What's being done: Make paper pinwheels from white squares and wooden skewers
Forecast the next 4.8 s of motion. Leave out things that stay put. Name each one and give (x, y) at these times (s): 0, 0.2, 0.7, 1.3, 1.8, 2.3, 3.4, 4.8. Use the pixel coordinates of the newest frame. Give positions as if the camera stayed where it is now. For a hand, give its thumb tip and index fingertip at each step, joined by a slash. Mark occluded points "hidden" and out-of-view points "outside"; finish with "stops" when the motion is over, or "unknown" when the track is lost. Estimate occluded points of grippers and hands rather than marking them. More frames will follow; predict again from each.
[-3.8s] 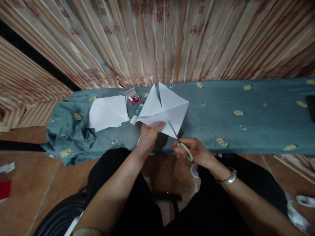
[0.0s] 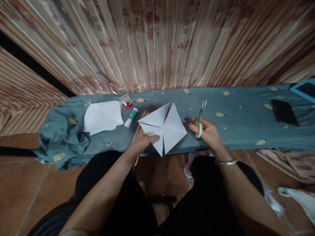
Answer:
white paper square with diagonal cuts: (163, 128) (167, 131) (165, 116) (138, 112) (143, 110) (145, 110) (143, 110) (146, 113)
green-handled scissors: (199, 121) (192, 125) (188, 116) (170, 135) (164, 147) (162, 145) stops
left hand: (161, 137)/(157, 128) (164, 138)/(160, 130) (164, 128)/(162, 119) (146, 120)/(141, 115) (148, 119)/(140, 114) (150, 120)/(142, 115) (149, 120)/(142, 116) (149, 123)/(145, 119)
right hand: (188, 126)/(190, 123) (183, 132)/(184, 127) (175, 120)/(179, 117) (161, 140)/(163, 138) (155, 151)/(158, 155) (152, 149)/(157, 154) (153, 149)/(156, 153) (153, 149)/(156, 151)

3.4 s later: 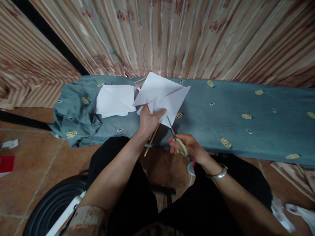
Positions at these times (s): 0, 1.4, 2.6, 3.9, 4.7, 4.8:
white paper square with diagonal cuts: (160, 98) (163, 101) (166, 104) (166, 105) (168, 106) (169, 106)
left hand: (166, 110)/(158, 104) (165, 113)/(162, 108) (168, 116)/(164, 112) (170, 117)/(165, 113) stops

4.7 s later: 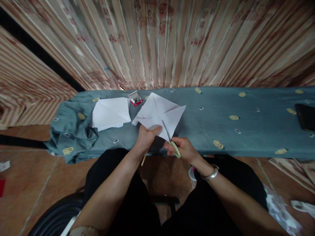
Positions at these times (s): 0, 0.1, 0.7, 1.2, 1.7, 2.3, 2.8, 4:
white paper square with diagonal cuts: (159, 115) (160, 115) (161, 115) (161, 116) (160, 117) (161, 117) (158, 117) (173, 125)
green-handled scissors: (172, 143) (172, 143) (172, 142) (172, 142) (172, 142) (172, 142) (172, 146) (209, 123)
left hand: (163, 127)/(159, 123) (163, 127)/(159, 123) (164, 128)/(159, 124) (164, 129)/(159, 124) (164, 129)/(159, 123) (165, 129)/(160, 125) (161, 126)/(157, 121) (166, 129)/(159, 110)
right hand: (163, 146)/(165, 149) (162, 146)/(165, 148) (162, 147)/(166, 149) (162, 147)/(167, 150) (162, 146)/(169, 151) (162, 145)/(169, 150) (164, 153)/(167, 150) (212, 129)/(214, 124)

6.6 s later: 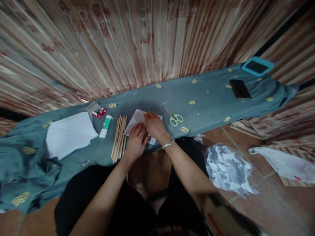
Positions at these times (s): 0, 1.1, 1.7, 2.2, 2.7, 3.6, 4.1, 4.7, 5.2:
green and white glue stick: (106, 125) (106, 125) (107, 127) (114, 125) (132, 117) (142, 110) (147, 110) (156, 110) (140, 123)
white glue stick cap: (103, 134) (103, 134) (104, 135) (103, 135) (110, 132) hidden hidden (99, 138) (99, 138)
bunch of wooden skewers: (119, 138) (119, 138) (119, 138) (119, 138) (119, 138) (112, 131) (113, 135) stops
left hand: (148, 136)/(147, 128) (137, 141)/(138, 131) (108, 137)/(103, 128) (107, 133)/(107, 129) (116, 133)/(116, 127) (114, 137)/(112, 130) (106, 136)/(108, 126) (138, 132)/(143, 127) (137, 130)/(134, 122)
right hand: (147, 121)/(144, 118) (147, 123)/(143, 119) (143, 122)/(141, 118) (133, 124)/(132, 120) (127, 118)/(128, 118) (137, 110)/(137, 110) (143, 109)/(144, 110) (153, 106)/(151, 110) (135, 126)/(137, 119)

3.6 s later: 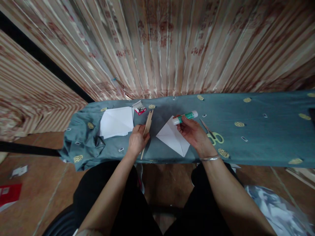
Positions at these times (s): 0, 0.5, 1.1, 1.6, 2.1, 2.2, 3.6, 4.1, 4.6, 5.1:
green and white glue stick: (185, 118) (190, 120) (198, 121) (179, 129) (175, 131) (173, 131) (173, 134) (173, 133) (192, 123) (187, 127)
left hand: (147, 134)/(147, 127) (142, 131)/(145, 123) (173, 138)/(179, 134) (175, 135)/(172, 127) (171, 135)/(168, 129) (170, 134)/(167, 128) (170, 135)/(166, 131) (172, 134)/(168, 131) (178, 147)/(181, 135) (180, 151)/(181, 139)
right hand: (182, 117)/(180, 117) (188, 117)/(187, 118) (198, 117)/(194, 120) (175, 132)/(177, 125) (184, 129)/(181, 127) (182, 129)/(177, 131) (181, 132)/(176, 141) (178, 134)/(175, 136) (190, 121)/(193, 123) (180, 130)/(184, 128)

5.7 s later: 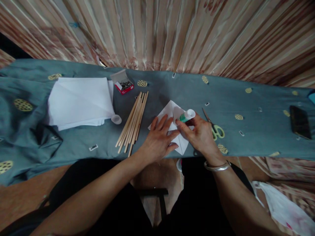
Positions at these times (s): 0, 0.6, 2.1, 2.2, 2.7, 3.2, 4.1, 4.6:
green and white glue stick: (185, 117) (182, 120) (184, 118) (183, 118) (183, 120) (213, 111) (155, 126) (153, 122)
left hand: (176, 146)/(179, 132) (176, 146)/(178, 133) (176, 147)/(179, 134) (177, 147)/(180, 134) (177, 148)/(179, 134) (177, 146)/(180, 129) (159, 122)/(161, 117) (116, 124)/(125, 119)
right hand: (176, 121)/(181, 120) (176, 125)/(178, 121) (177, 123)/(179, 120) (176, 123)/(179, 120) (176, 126)/(178, 122) (214, 110)/(207, 113) (157, 136)/(152, 130) (154, 133)/(150, 130)

